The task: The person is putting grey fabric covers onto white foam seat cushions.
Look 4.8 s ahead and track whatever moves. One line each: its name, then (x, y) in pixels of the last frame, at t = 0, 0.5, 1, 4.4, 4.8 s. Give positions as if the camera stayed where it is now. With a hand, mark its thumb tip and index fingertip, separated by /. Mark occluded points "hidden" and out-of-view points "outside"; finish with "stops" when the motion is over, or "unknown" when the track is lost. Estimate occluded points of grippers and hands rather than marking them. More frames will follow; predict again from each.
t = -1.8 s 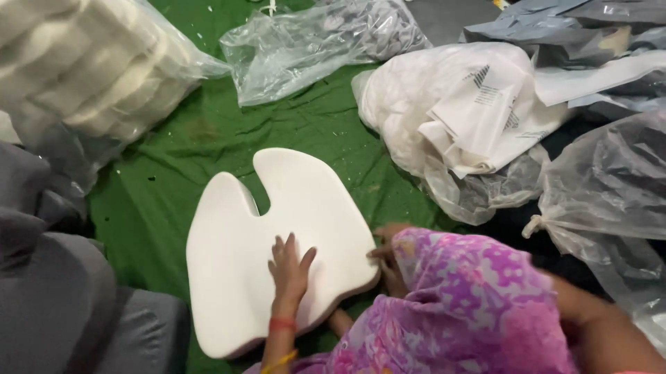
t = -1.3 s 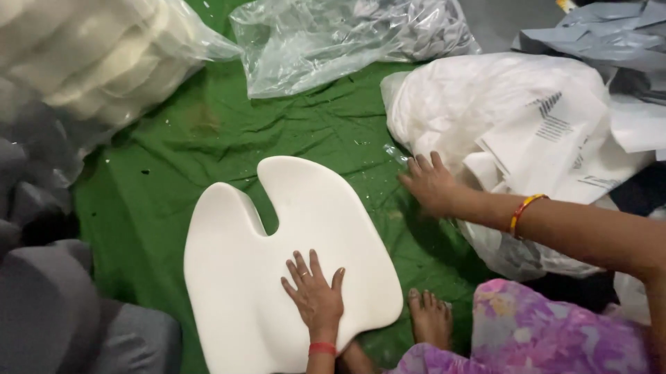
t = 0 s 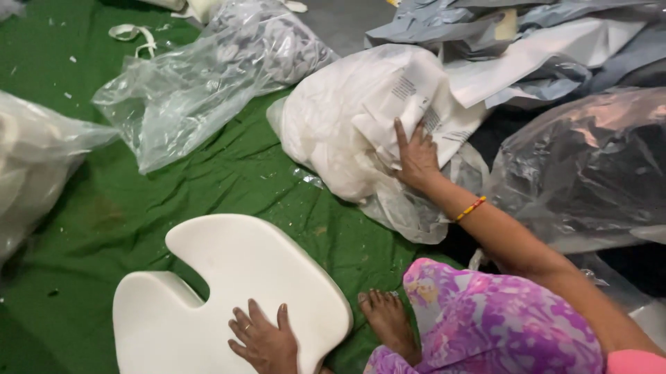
white foam seat cushion: (229, 306) (236, 304) (234, 310) (216, 323) (216, 323)
plastic bag of white fabric: (354, 130) (381, 126) (403, 123) hidden hidden
white printed packaging sheet: (408, 104) (478, 24) hidden hidden hidden
left hand: (284, 305)/(249, 300) (285, 305)/(251, 300) (287, 307)/(252, 303) (273, 280)/(239, 274) (272, 291)/(238, 282)
right hand: (391, 171)/(405, 115) (535, 80)/(539, 82) (485, 56)/(517, 27) (296, 108)/(289, 92) (319, 202)/(292, 190)

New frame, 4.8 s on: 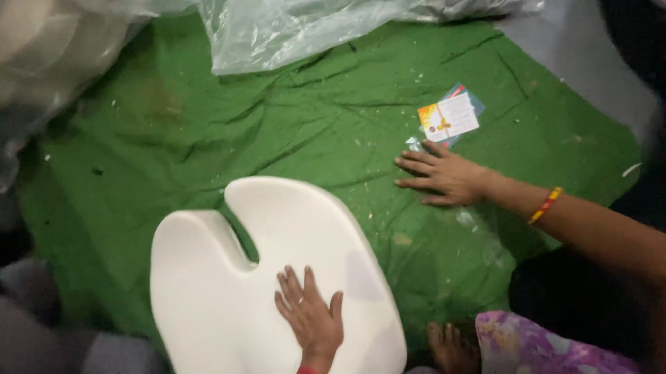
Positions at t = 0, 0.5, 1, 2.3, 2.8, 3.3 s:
white and yellow card: (448, 117) (515, 46) outside (568, 8) stops
clear plastic bag for covers: (333, 23) (333, 23) (333, 23) (316, 101) (345, 97) (456, 275)
bunch of grey fabric covers: (468, 7) (468, 7) (468, 7) (365, 133) (374, 152) outside
left hand: (340, 292)/(305, 269) (328, 307)/(291, 286) (328, 306)/(292, 287) (326, 312)/(292, 290) (339, 310)/(312, 285) (408, 316)/(336, 285)
right hand: (426, 196)/(397, 169) (498, 107)/(508, 79) (552, 35)/(561, 10) (425, 106)/(443, 64) (470, 93)/(481, 101) unknown

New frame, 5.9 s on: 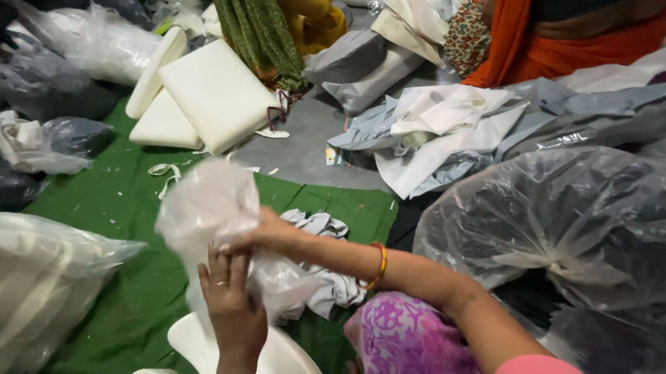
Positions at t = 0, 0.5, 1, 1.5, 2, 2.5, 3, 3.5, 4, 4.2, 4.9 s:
bunch of grey fabric covers: (323, 265) (323, 265) (323, 265) (284, 244) (277, 210) (284, 186) stops
grey fabric cushion cover: hidden hidden hidden hidden (277, 168) (198, 286) (183, 372) outside outside outside (202, 364)
left hand: (249, 282)/(239, 249) (258, 366)/(244, 343) (276, 373)/(247, 369) (280, 373)/(252, 370) (275, 363)/(249, 362) (295, 328)/(230, 319) outside outside outside outside unknown

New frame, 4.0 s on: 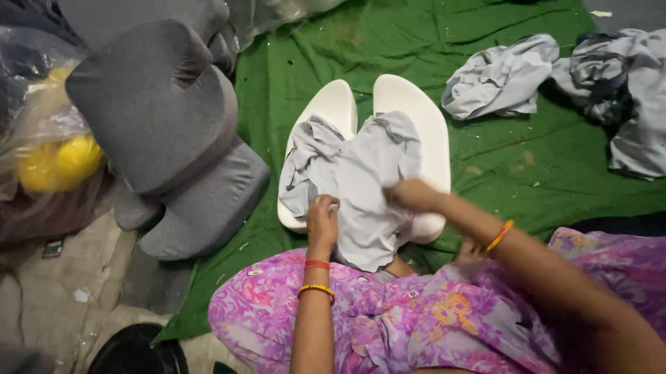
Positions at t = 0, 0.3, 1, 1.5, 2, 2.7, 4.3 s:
grey fabric cushion cover: (354, 187) (354, 185) (376, 169) (391, 157) (380, 173) (381, 166) (391, 178)
right hand: (398, 199)/(396, 197) (447, 109)/(450, 102) (471, 122)/(503, 85) (405, 202)/(406, 233) (419, 170)/(419, 182) (438, 146)/(440, 146) (446, 188)/(452, 189)

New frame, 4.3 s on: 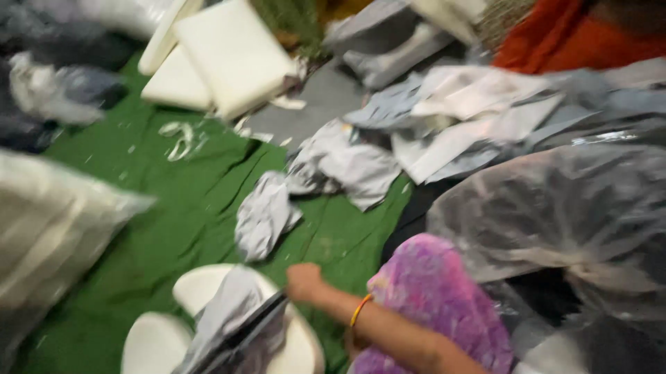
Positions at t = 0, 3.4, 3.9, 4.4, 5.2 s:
grey fabric cushion cover: (234, 327) (293, 289) (293, 302) (262, 310) (253, 334)
right hand: (286, 291)/(293, 287) (257, 277)/(237, 266) (273, 285)/(240, 241) (319, 218)/(298, 206) (323, 293)/(325, 286)

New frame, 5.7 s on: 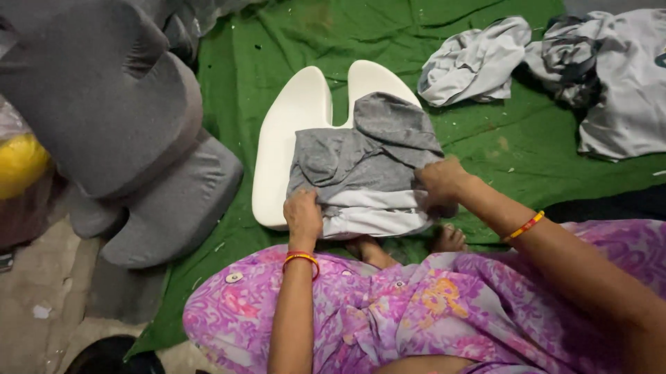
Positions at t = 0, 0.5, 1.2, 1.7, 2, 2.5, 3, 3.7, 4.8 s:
grey fabric cushion cover: (364, 166) (365, 155) (378, 160) (405, 159) (382, 177) (441, 210) (435, 214) (436, 194) (351, 193)
left hand: (314, 204)/(315, 192) (293, 184)/(289, 179) (323, 189)/(315, 190) (321, 183)/(313, 181) (325, 136)/(331, 135) (353, 182)/(372, 169) (340, 202)/(346, 193) (330, 211)/(332, 201) (296, 154)/(291, 151)
right hand: (423, 209)/(420, 184) (447, 120)/(446, 111) (387, 204)/(380, 172) (450, 95)/(439, 87) (400, 187)/(394, 129) (449, 132)/(429, 149) (514, 83)/(520, 51) (552, 33)/(543, 46) (348, 130)/(347, 130)

